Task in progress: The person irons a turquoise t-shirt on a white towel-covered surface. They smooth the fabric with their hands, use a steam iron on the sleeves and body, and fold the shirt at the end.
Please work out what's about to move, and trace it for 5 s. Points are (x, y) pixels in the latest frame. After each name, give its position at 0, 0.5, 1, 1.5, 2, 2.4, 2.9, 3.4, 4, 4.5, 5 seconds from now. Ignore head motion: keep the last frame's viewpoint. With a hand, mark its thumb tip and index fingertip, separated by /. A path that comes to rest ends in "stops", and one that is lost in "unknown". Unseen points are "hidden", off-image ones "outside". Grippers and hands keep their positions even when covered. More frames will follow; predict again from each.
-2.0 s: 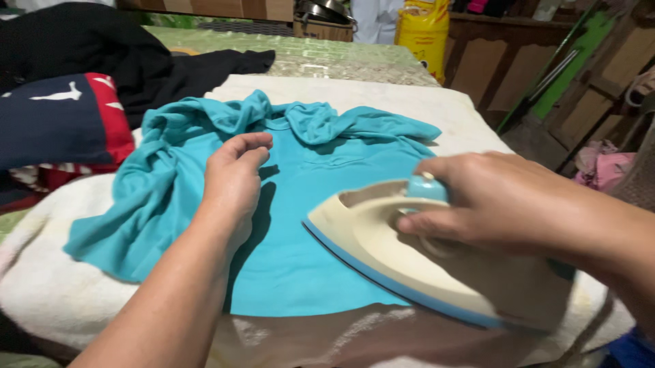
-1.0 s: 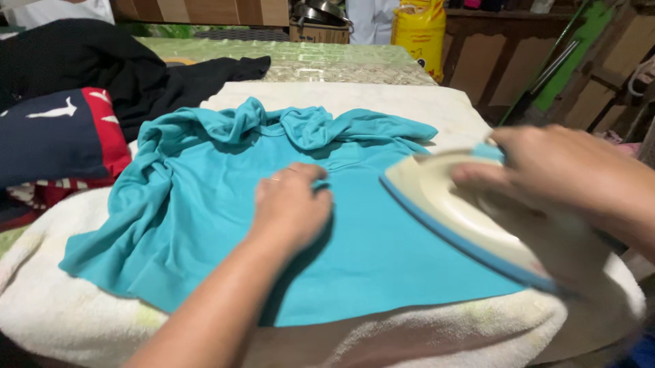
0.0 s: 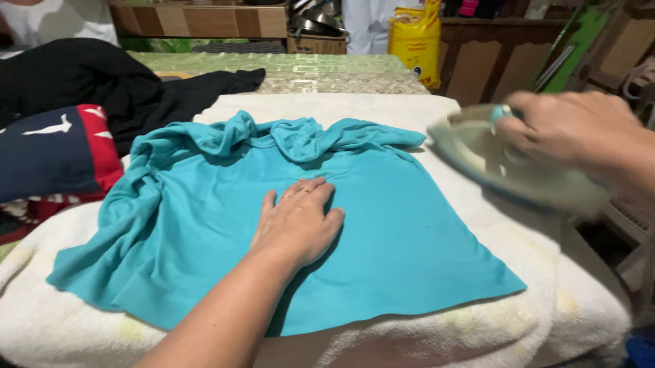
turquoise t-shirt: (281, 220) (281, 220) (292, 214) (362, 192) (347, 204) (328, 181) (325, 173) (332, 178) (295, 177) stops
cream and blue steam iron: (509, 160) (464, 130) (461, 119) (461, 119) (461, 119) (461, 119) (461, 119) (461, 119) (452, 121) (492, 112) (612, 151)
left hand: (336, 214)/(328, 187) (338, 213)/(329, 186) (337, 207)/(324, 180) (413, 201)/(400, 172) (271, 178)/(244, 167) (268, 165)/(245, 112) (253, 174)/(211, 135) (223, 204)/(226, 179) (407, 202)/(407, 189) (418, 187)/(415, 184) (472, 217)/(456, 187)
right hand: (502, 123)/(515, 120) (429, 161)/(436, 144) (390, 189)/(409, 178) (511, 129)/(512, 97) (365, 179)/(375, 154) (362, 121)/(366, 116) (330, 217)/(325, 179) (325, 231)/(331, 229) (459, 133)/(456, 127) (469, 144)/(470, 120) (587, 125)/(585, 136)

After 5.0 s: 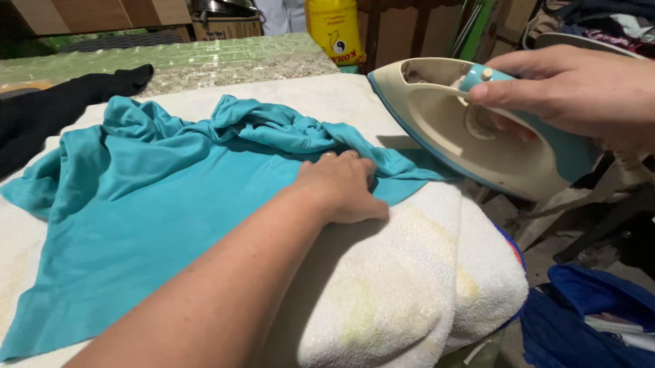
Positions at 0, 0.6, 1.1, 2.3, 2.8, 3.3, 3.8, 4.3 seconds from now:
cream and blue steam iron: (486, 128) (414, 139) (233, 236) (99, 295) (39, 305) (263, 224) (226, 217) (197, 240)
left hand: (382, 208)/(367, 176) (253, 184)/(243, 164) (95, 220)/(90, 192) (8, 219)/(5, 180) (20, 205)/(24, 180) (94, 221)/(96, 208) (89, 223)/(92, 210) (44, 215)/(57, 199)
right hand: (471, 98)/(475, 108) (404, 72)/(403, 83) (201, 172)/(248, 160) (104, 254)/(175, 212) (27, 263)/(120, 209) (229, 177)/(283, 155) (193, 177)/(247, 158) (167, 198)/(224, 171)

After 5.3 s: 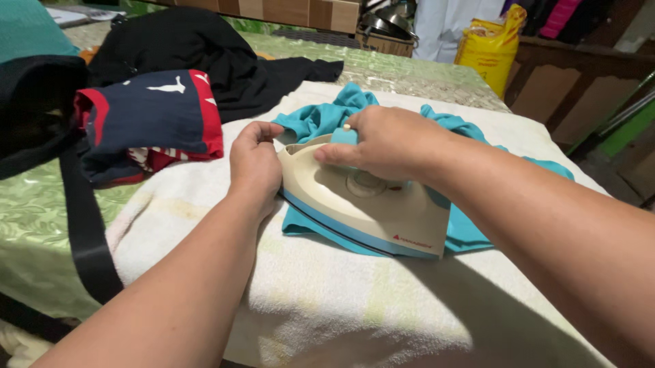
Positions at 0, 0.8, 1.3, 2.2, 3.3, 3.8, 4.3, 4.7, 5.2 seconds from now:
turquoise t-shirt: (343, 128) (429, 186) (421, 188) (450, 211) (425, 192) (427, 196) (443, 231) (455, 180) (457, 162)
cream and blue steam iron: (366, 194) (628, 152) (570, 141) (575, 150) stops
left hand: (266, 148)/(281, 132) (323, 165)/(315, 148) (320, 168)/(310, 153) (443, 188)/(444, 194) (311, 106)/(305, 109) (351, 182)/(356, 153) (345, 155)/(307, 164) (367, 77)/(370, 96) (392, 203)/(398, 189)
right hand: (314, 160)/(354, 131) (599, 135)/(610, 116) (524, 175)/(523, 154) (464, 188)/(446, 181) (491, 228)/(465, 205) (538, 208)/(530, 203) (529, 190)/(528, 211) (558, 116)/(537, 130) (493, 230)/(486, 196)

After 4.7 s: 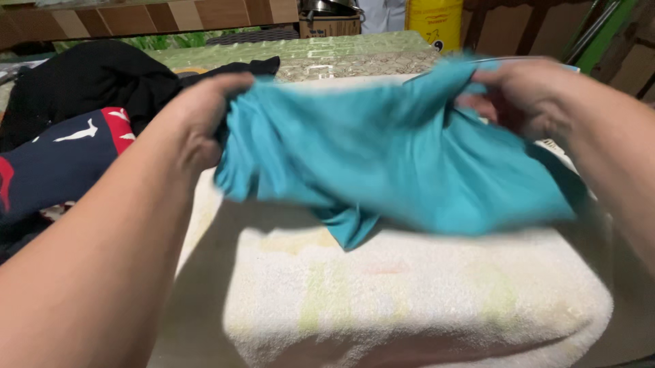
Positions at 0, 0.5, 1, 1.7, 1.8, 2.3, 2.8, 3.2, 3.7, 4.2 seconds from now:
turquoise t-shirt: (379, 158) (374, 140) (341, 171) (351, 185) (358, 179) (353, 208) (351, 203) (353, 212) (354, 194) (365, 190)
left hand: (258, 72)/(272, 90) (324, 196)/(328, 179) (239, 186)/(259, 187) (245, 188)/(239, 182) (229, 193)/(214, 187) (221, 194)/(192, 190) (186, 184)/(162, 171) (259, 221)/(244, 224) (223, 260)/(231, 248) (243, 262)/(245, 246)
right hand: (472, 67)/(459, 84) (431, 199)/(421, 165) (403, 204)/(409, 200) (490, 180)/(509, 172) (527, 186)/(546, 176) (480, 175)/(511, 175) (500, 164)/(518, 121) (355, 316)/(344, 257) (356, 269)/(357, 246) (572, 222)/(526, 213)

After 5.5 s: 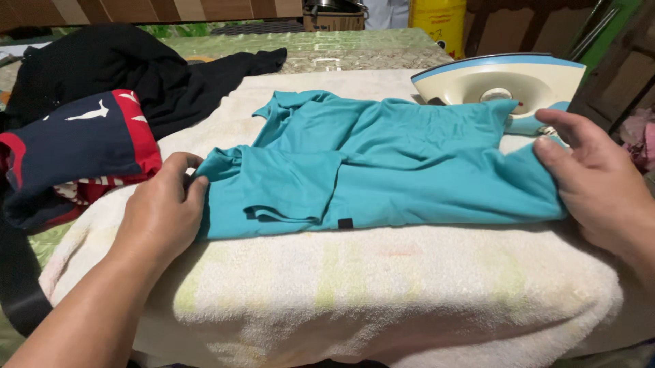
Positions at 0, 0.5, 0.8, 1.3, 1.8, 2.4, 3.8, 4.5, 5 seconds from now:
turquoise t-shirt: (374, 169) (382, 180) (380, 179) (382, 177) (365, 182) (377, 184) (391, 177) (386, 179) (388, 182)
left hand: (204, 181)/(198, 166) (213, 202)/(192, 177) (242, 188)/(229, 152) (265, 159)/(272, 148) (265, 164)/(262, 146) (222, 126)/(223, 118) (237, 165)/(231, 155) (234, 163)/(228, 162) (195, 163)/(195, 153)
right hand: (542, 142)/(535, 118) (542, 194)/(567, 151) (515, 166)/(534, 162) (376, 210)/(362, 164) (375, 115)/(370, 130) (349, 153)/(340, 131) (352, 214)/(336, 203) (323, 183)/(323, 172) (293, 234)/(315, 164)

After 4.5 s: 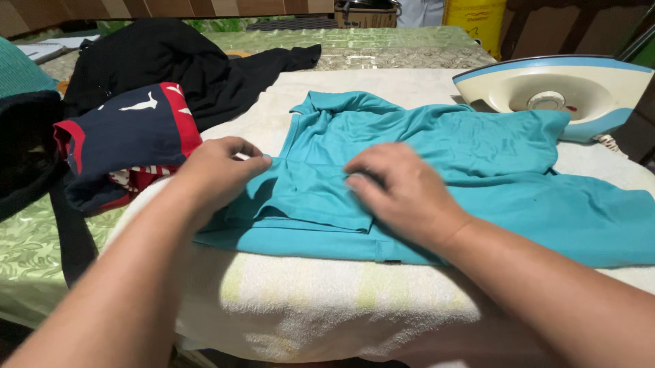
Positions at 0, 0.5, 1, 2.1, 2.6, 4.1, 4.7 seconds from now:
turquoise t-shirt: (420, 184) (419, 187) (427, 185) (378, 188) (365, 187) (384, 183) (376, 185)
left hand: (267, 163)/(261, 161) (229, 161)/(229, 152) (267, 176)/(240, 172) (515, 221)/(505, 194) (546, 238)/(525, 200) (577, 231)/(561, 190) (621, 238)/(579, 175)
right hand: (355, 185)/(354, 174) (324, 236)/(345, 166) (325, 234)/(344, 164) (559, 199)/(537, 214) (501, 165)/(507, 154) (609, 208)/(602, 219) (609, 160)/(620, 206)

